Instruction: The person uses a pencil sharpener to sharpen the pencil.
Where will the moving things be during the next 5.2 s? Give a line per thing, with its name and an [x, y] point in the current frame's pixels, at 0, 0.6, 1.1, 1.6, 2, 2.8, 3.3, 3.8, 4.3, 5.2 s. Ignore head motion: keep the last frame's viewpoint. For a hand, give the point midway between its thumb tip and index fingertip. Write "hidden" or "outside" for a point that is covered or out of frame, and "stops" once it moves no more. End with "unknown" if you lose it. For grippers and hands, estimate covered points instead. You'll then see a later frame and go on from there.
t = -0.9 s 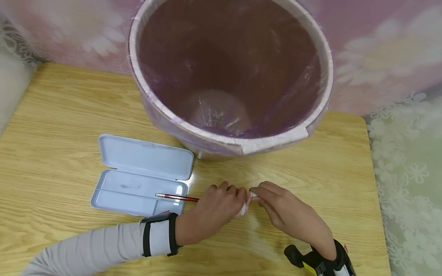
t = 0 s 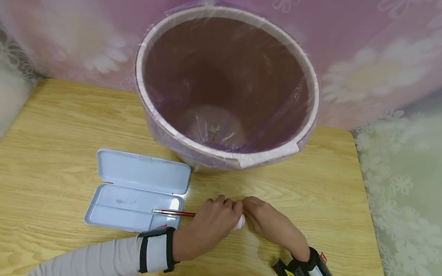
left hand: [232, 210] [233, 214] [232, 214] [231, 215] [233, 217] [235, 217] [232, 220] [233, 221] [233, 219] [238, 212]
right hand: [243, 211] [241, 231] [240, 238] [240, 242] [253, 225] [244, 211] [241, 244] [251, 224] [251, 214] [246, 203]

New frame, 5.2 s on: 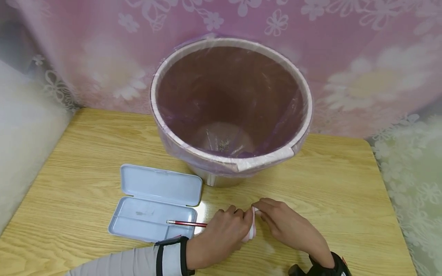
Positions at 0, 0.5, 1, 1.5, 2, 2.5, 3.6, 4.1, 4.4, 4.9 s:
left hand: [250, 222] [245, 229] [245, 228] [247, 224] [246, 224] [244, 226] [246, 222] [244, 227] stops
right hand: [257, 213] [251, 239] [260, 255] [264, 221] [256, 229] [254, 247] [263, 219] [255, 233] [254, 249] [260, 252]

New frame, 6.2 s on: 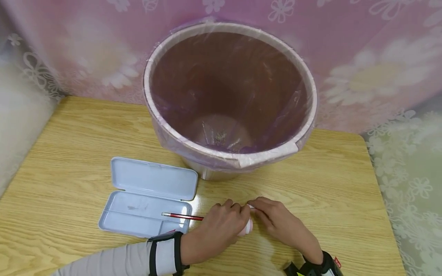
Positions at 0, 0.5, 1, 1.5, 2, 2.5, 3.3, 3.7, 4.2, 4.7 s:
right hand: [252, 210] [253, 222] [249, 241] [260, 233] [258, 214] [252, 217] [258, 258] [258, 240] [261, 217] [258, 210]

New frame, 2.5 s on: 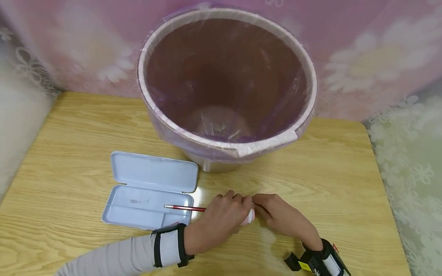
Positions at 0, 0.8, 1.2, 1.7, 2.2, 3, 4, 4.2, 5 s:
left hand: [244, 210] [242, 210] [243, 209] [248, 208] [246, 206] [249, 202] [244, 212] stops
right hand: [253, 208] [259, 247] [260, 230] [262, 208] [259, 201] [255, 194] [254, 233] [260, 243] [261, 211]

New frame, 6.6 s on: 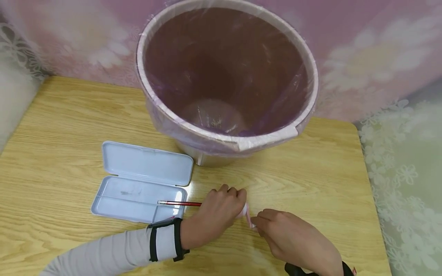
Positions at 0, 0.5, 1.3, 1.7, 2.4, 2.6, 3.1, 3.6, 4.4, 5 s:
right hand: [261, 232] [259, 202] [260, 195] [257, 197] [259, 234] [261, 215] [257, 202] [253, 203] [249, 234] [258, 212]

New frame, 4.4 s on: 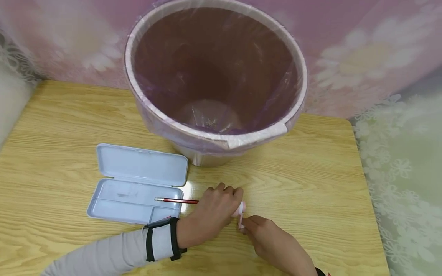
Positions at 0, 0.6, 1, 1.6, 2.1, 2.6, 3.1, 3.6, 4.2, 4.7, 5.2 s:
right hand: [246, 232] [254, 209] [255, 202] [248, 189] [247, 213] [247, 230] [250, 220] [252, 194] [249, 188] [246, 221] [249, 230]

